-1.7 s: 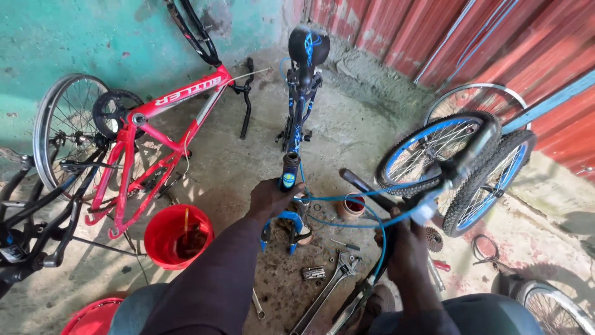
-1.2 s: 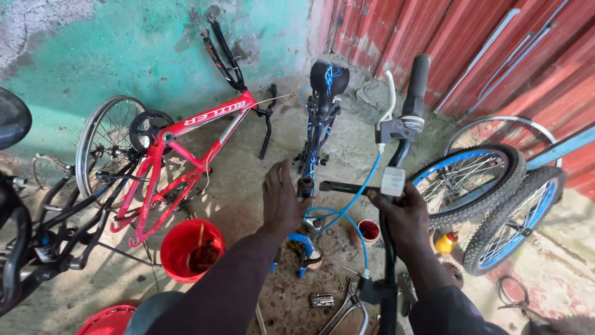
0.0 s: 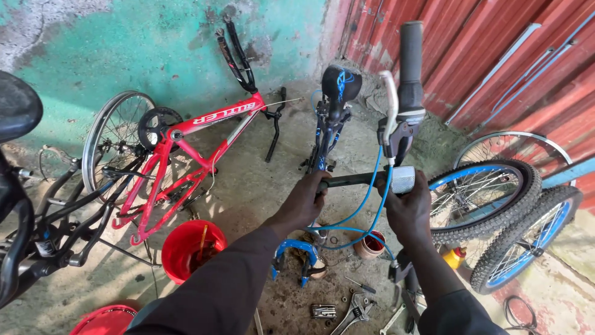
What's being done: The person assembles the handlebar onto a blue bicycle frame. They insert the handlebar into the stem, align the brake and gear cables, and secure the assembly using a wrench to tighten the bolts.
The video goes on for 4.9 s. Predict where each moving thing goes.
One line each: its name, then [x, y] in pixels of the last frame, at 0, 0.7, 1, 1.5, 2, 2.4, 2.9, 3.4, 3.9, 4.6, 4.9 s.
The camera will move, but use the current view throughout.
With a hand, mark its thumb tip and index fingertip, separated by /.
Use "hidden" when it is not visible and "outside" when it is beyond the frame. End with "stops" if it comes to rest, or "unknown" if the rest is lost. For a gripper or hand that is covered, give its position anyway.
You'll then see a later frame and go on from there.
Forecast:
black handlebar with stem, brake levers and blue cables: [395, 183] [402, 210] [402, 208] [389, 178] [352, 145] [336, 141] [337, 138] [325, 156] [324, 175] stops
left hand: [322, 197]/[331, 179] [339, 193]/[343, 187] [336, 193]/[338, 183] [328, 189]/[329, 181] [325, 185]/[326, 184] [324, 187]/[324, 183] [329, 187]/[326, 182] [328, 199]/[325, 180] [321, 231]/[311, 216] [320, 233]/[306, 228] [321, 231]/[305, 221]
right hand: [381, 180]/[392, 178] [383, 200]/[387, 208] [383, 198]/[389, 204] [381, 168]/[395, 165] [332, 157]/[345, 138] [318, 157]/[327, 136] [324, 157]/[324, 136] [316, 176]/[316, 152] [320, 190]/[319, 168] [314, 194]/[319, 171] [317, 191]/[318, 170]

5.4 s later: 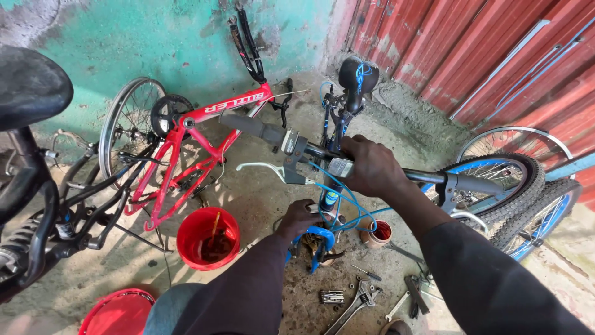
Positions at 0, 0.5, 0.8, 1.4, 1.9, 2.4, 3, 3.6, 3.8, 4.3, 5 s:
black handlebar with stem, brake levers and blue cables: [348, 159] [355, 127] [352, 146] [336, 160] [331, 159] [345, 163] [339, 162] stops
left hand: [330, 212]/[320, 203] [331, 198]/[319, 190] [341, 203]/[328, 198] [324, 213]/[315, 202] [325, 208]/[317, 206] [331, 209]/[322, 198] [316, 213]/[306, 192] [306, 212]/[305, 205] stops
right hand: [335, 176]/[342, 155] [346, 142]/[336, 119] [342, 164]/[340, 142] [325, 172]/[326, 155] [319, 172]/[327, 153] [379, 182]/[395, 177] [373, 176]/[384, 171] [371, 175]/[381, 171] stops

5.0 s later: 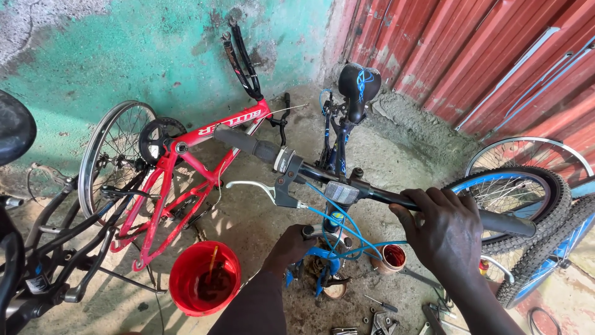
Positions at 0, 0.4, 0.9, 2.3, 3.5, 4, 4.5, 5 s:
folding hex key multi-tool: [345, 331] [345, 331] [345, 331] [345, 331] [353, 317] [474, 203] [470, 188] [469, 209]
right hand: [392, 204]/[404, 198] [397, 184]/[393, 175] [362, 170]/[356, 164] [383, 287]/[371, 296] [347, 325]/[351, 313] [494, 200]/[464, 164] [464, 173]/[463, 160] [468, 189]/[464, 192]

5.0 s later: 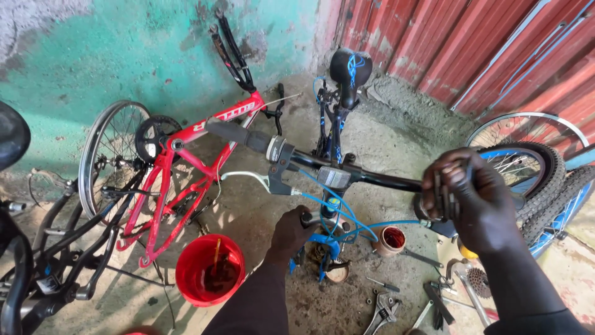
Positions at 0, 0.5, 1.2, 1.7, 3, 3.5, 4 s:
folding hex key multi-tool: [449, 189] [593, 165] [518, 170] [519, 167] [546, 167] [535, 161] [410, 147]
left hand: [320, 225]/[312, 215] [315, 225]/[306, 226] [314, 274]/[296, 272] [362, 172]/[353, 163] [363, 168]/[345, 165] [355, 152]/[339, 169] [358, 138]/[343, 143]
right hand: [447, 170]/[443, 172] [582, 148]/[578, 153] [522, 146]/[510, 148] [526, 142]/[514, 147] [551, 145]/[560, 153] [579, 102]/[534, 133] [400, 133]/[395, 122]

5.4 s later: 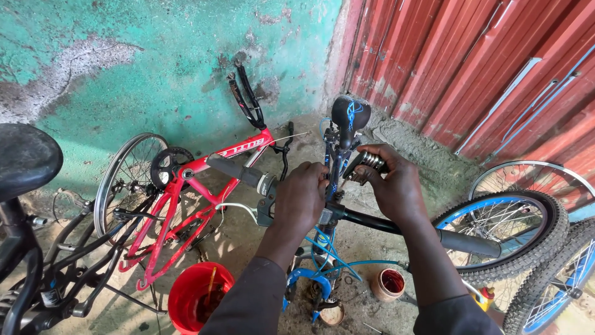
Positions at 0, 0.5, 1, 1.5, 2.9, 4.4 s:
folding hex key multi-tool: [365, 164] [358, 168] [350, 167] [345, 160] [354, 162] [346, 160]
left hand: [325, 179]/[324, 171] [329, 180]/[327, 174] [329, 180]/[327, 169] [341, 191]/[339, 164] [331, 183]/[331, 168] [336, 180]/[333, 161]
right hand: [356, 167]/[359, 146] [351, 167]/[348, 147] [342, 166]/[339, 149] [339, 161]/[334, 142] [346, 170]/[346, 148] [343, 165]/[343, 143]

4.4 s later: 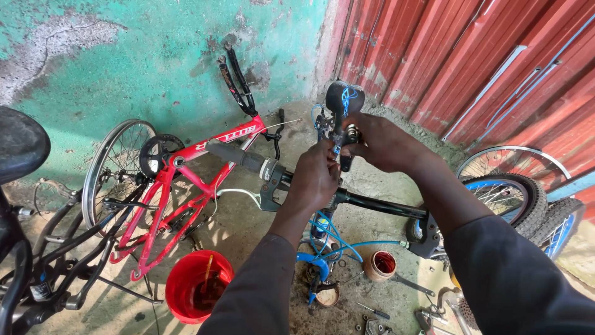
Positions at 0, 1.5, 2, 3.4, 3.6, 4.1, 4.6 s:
folding hex key multi-tool: [349, 144] [349, 145] [352, 156] [351, 157] [349, 155] [353, 157] [350, 151]
left hand: [336, 165]/[334, 146] [330, 159]/[332, 141] [328, 157]/[330, 139] [340, 166]/[337, 149] [338, 166]/[336, 147] [327, 159]/[329, 139] [321, 157]/[319, 131]
right hand: [346, 150]/[345, 128] [342, 142]/[346, 128] [338, 145]/[367, 148] [344, 152]/[346, 145] [344, 150]/[346, 145] [354, 160]/[340, 146] [340, 132]/[363, 137]

